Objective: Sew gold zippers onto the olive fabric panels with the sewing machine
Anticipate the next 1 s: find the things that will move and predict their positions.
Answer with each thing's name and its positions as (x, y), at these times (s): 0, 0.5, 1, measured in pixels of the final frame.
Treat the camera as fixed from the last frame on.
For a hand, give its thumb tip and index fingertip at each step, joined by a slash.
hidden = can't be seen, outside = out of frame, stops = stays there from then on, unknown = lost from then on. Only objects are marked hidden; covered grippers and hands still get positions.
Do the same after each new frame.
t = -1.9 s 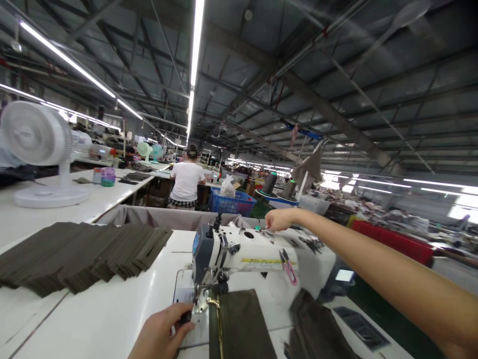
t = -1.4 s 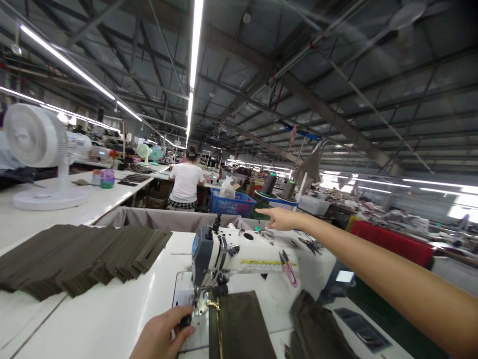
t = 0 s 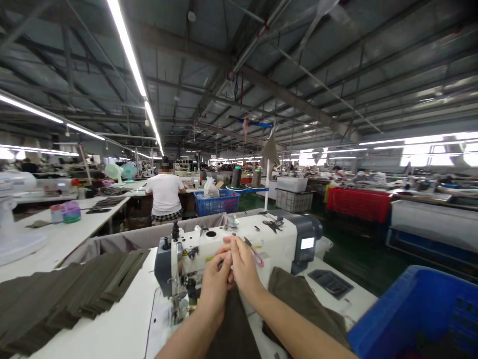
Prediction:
pink thread snips: (255, 253) (249, 250) (247, 233)
left hand: (235, 251)/(237, 259) (235, 255)/(234, 255) (231, 248)/(232, 250)
right hand: (231, 239)/(224, 243) (252, 258)/(249, 251) (249, 234)/(246, 225)

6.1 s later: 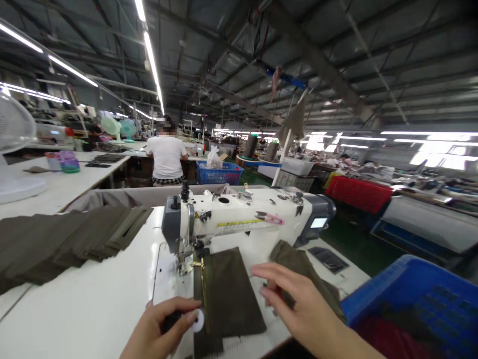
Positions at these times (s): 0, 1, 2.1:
silver bobbin with dark thread: (197, 320) outside hidden
left hand: (198, 308)/(200, 306) outside outside
right hand: (262, 289)/(248, 275) outside outside

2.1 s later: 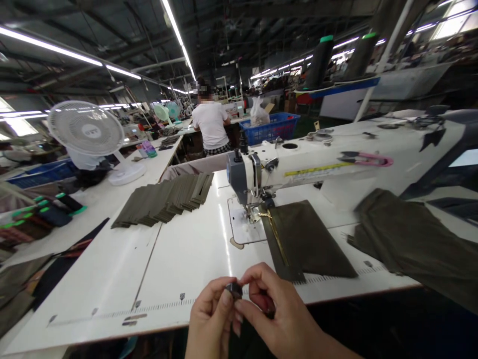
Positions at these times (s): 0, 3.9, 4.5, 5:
olive fabric panel with gold zipper: (303, 239) (303, 239) (298, 229) (310, 230)
right hand: (242, 301)/(240, 291) (326, 264)/(321, 263) (294, 269)/(281, 250) (302, 212)/(302, 218)

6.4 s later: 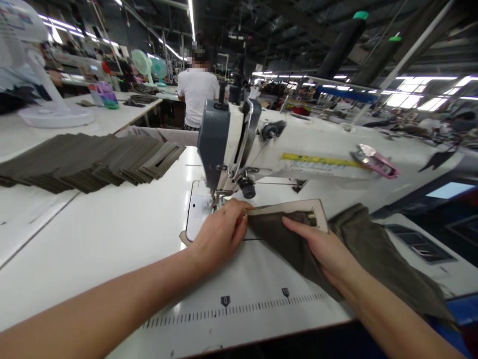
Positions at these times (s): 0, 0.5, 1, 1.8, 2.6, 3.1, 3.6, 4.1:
olive fabric panel with gold zipper: (287, 239) (286, 244) (285, 245) (278, 238) (283, 251) (285, 251) (283, 247) (281, 245)
left hand: (246, 219)/(253, 214) (248, 222)/(252, 218) (244, 217)/(246, 217) (243, 221)/(243, 227) (216, 236)/(232, 222) (221, 265)/(225, 232) (232, 248)/(246, 227) (235, 220)/(237, 229)
right hand: (281, 217)/(277, 210) (281, 223)/(278, 220) (282, 224)/(280, 222) (282, 228)/(271, 224) (281, 301)/(249, 256) (253, 318)/(248, 256) (236, 322)/(243, 249) (245, 286)/(242, 249)

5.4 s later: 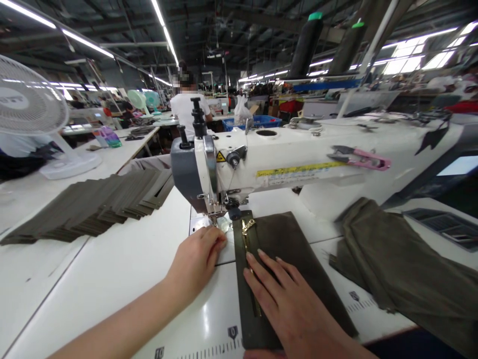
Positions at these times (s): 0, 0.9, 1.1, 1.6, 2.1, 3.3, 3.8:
olive fabric panel with gold zipper: (285, 262) (288, 266) (288, 263) (288, 265) (286, 265) (299, 287) (301, 286)
left hand: (219, 242)/(225, 244) (239, 252)/(241, 260) (233, 250)/(240, 251) (242, 246)/(245, 252) (228, 254)/(233, 262) (221, 285)/(233, 284) (245, 247)/(255, 246)
right hand: (245, 349)/(245, 274) (246, 334)/(246, 277) (246, 337)/(246, 277) (245, 342)/(247, 276) outside/(248, 277) (310, 260)/(299, 245) (304, 249)/(293, 237)

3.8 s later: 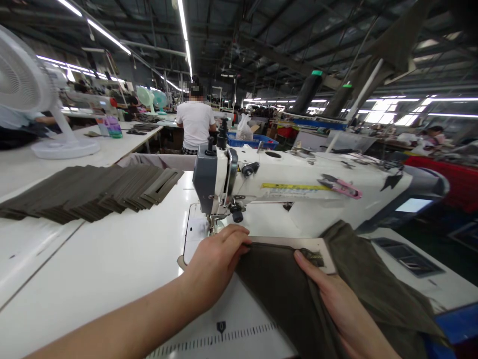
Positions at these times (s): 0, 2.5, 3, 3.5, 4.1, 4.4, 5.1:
olive fabric panel with gold zipper: (288, 284) (282, 286) (282, 285) (281, 287) (278, 287) (305, 280) (263, 274)
left hand: (244, 245)/(253, 245) (248, 249)/(250, 248) (239, 245)/(244, 251) (245, 250)/(249, 251) (237, 247)/(240, 256) (212, 262)/(224, 259) (199, 292)/(204, 249)
right hand: (294, 253)/(283, 245) (295, 255)/(284, 252) (295, 262)/(286, 247) (298, 270)/(288, 250) (296, 271)/(288, 253) (303, 312)/(278, 278) (227, 334)/(226, 278)

